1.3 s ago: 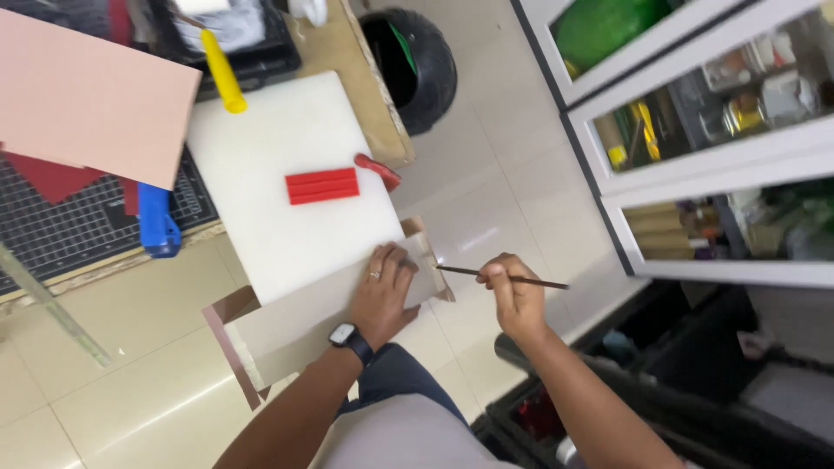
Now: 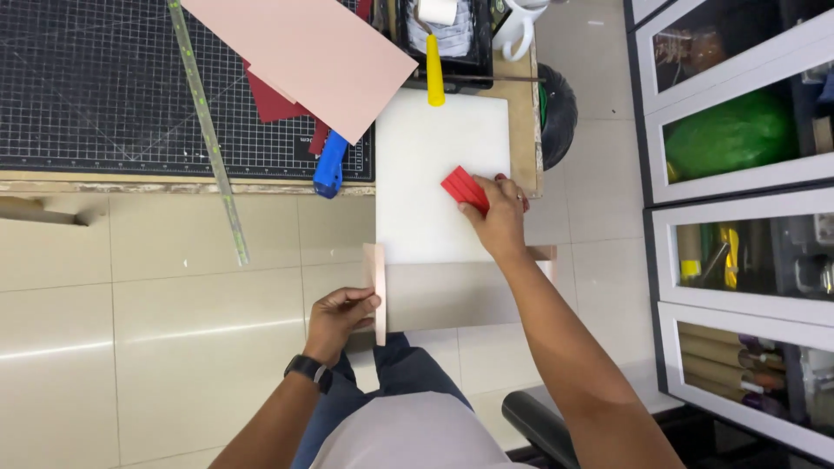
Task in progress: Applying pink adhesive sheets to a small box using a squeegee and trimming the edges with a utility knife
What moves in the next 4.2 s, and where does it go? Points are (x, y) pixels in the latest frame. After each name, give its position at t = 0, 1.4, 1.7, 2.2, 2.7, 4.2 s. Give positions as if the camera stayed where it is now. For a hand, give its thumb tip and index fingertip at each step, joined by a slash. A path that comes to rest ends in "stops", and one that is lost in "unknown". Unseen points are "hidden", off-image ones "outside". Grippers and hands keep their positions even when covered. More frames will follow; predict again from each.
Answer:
red plastic squeegee: (465, 190) (380, 274) (382, 315) (377, 318) (386, 340) (379, 256)
left hand: (382, 300)/(375, 288) (380, 300)/(373, 288) (363, 317)/(371, 287) (353, 319)/(372, 289) (355, 317)/(372, 290) (369, 306)/(373, 284)
right hand: (461, 206)/(476, 174) (395, 280)/(385, 267) (396, 307)/(390, 304) (394, 318)/(390, 317) (400, 331)/(399, 328) (391, 264)/(381, 253)

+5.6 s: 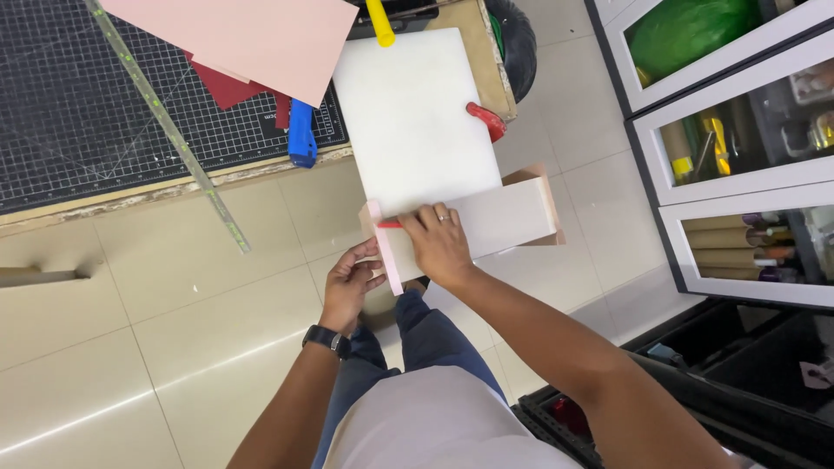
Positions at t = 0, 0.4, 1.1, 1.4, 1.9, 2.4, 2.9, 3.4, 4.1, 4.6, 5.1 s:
red plastic squeegee: (392, 224) (393, 228) (405, 289) (405, 286) (416, 274) (404, 269) (409, 262) (400, 251) (399, 238) (401, 241) (406, 287)
right hand: (410, 228)/(402, 223) (411, 231)/(405, 227) (417, 285)/(416, 280) (416, 285)/(414, 280) (426, 275)/(422, 271) (414, 265)/(409, 261) (423, 261)/(415, 256) (418, 252)/(413, 249) (417, 245)/(413, 241) (417, 247)/(410, 242) (416, 280)/(415, 274)

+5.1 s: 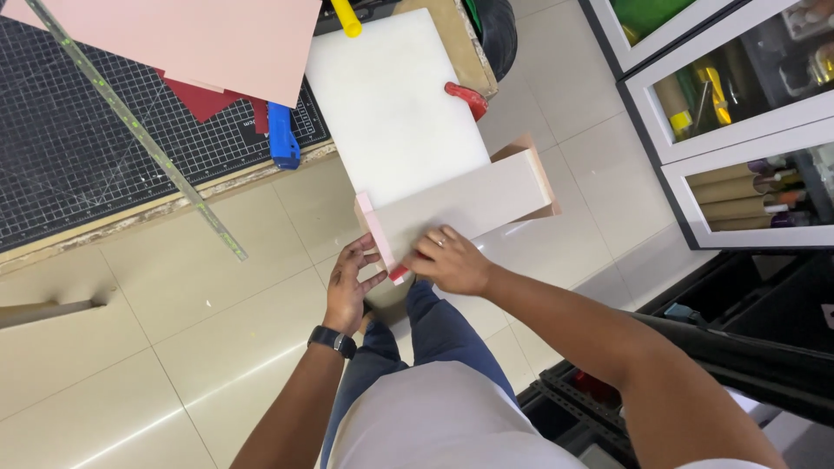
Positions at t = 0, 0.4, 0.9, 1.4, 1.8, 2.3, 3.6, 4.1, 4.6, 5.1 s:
red plastic squeegee: (400, 272) (422, 266) (552, 188) (551, 183) (517, 180) (520, 196) (492, 157) (500, 184) (497, 208) (496, 217)
grey cardboard box with pink covering: (456, 207) (458, 211) (440, 215) (406, 232) (412, 228) (414, 228) (419, 227) (416, 229) (411, 232) (411, 234)
left hand: (358, 253)/(371, 235) (358, 251)/(363, 234) (461, 244)/(479, 196) (493, 215)/(513, 192) (498, 216)/(517, 194) (500, 213)/(511, 196) (514, 208)/(518, 198) (498, 218)/(511, 193) (491, 228)/(491, 192) (490, 228)/(489, 193)
right hand: (409, 265)/(408, 259) (442, 262)/(440, 256) (550, 180)/(539, 172) (549, 180)/(540, 176) (514, 185)/(513, 181) (518, 198)/(516, 195) (510, 162)/(491, 149) (515, 190)/(500, 168) (512, 216)/(499, 195) (516, 222)/(499, 204)

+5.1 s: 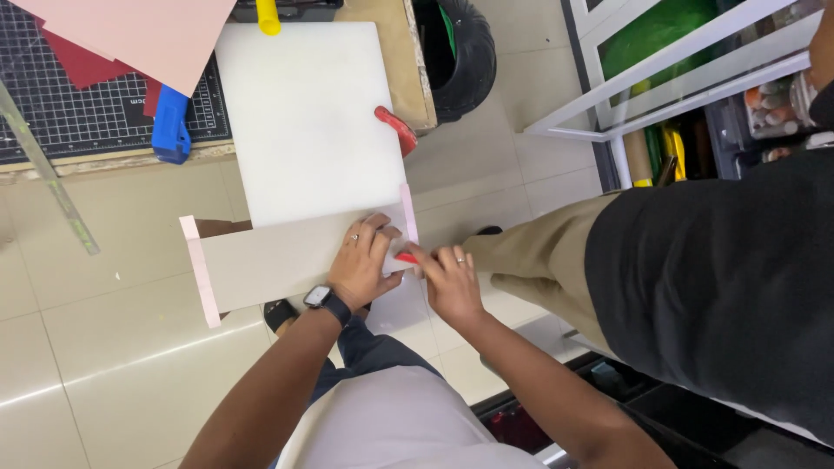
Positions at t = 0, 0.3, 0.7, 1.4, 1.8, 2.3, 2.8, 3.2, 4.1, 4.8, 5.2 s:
red plastic squeegee: (407, 258) (409, 249) (413, 257) (414, 258) (430, 247) (426, 223) (410, 203) (403, 196) (414, 203) (417, 201) (417, 193)
left hand: (397, 268)/(398, 233) (397, 271)/(397, 234) (399, 270)/(398, 235) (398, 270)/(396, 237) (397, 270)/(395, 237) (398, 269)/(399, 238) (396, 269)/(414, 231) (395, 270)/(409, 231) (392, 257)/(391, 241) (388, 258)/(386, 244) (386, 258)/(385, 245)
right hand: (426, 267)/(411, 245) (430, 264)/(414, 241) (427, 274)/(420, 243) (423, 274)/(423, 252) (436, 259)/(434, 239) (435, 221)/(426, 210) (425, 205)/(416, 199) (413, 198)/(406, 190) (421, 215)/(422, 189) stops

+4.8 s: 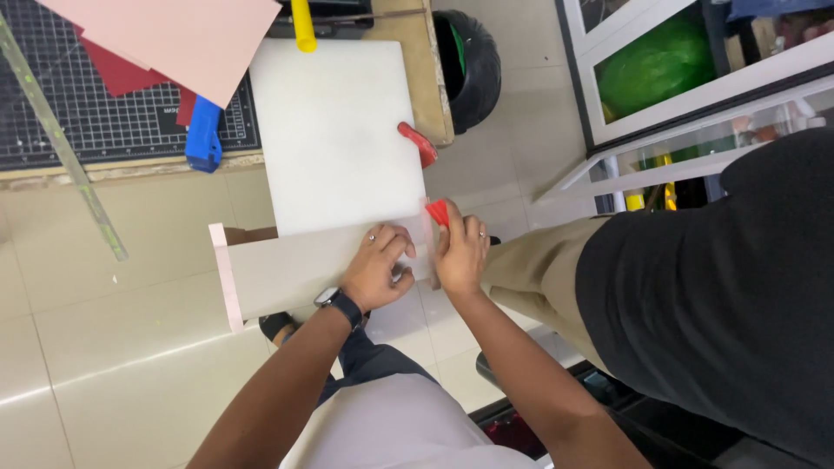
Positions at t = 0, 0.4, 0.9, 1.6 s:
right hand: (443, 224)/(446, 201) (442, 229)/(442, 204) (439, 237)/(433, 215) (448, 233)/(442, 216)

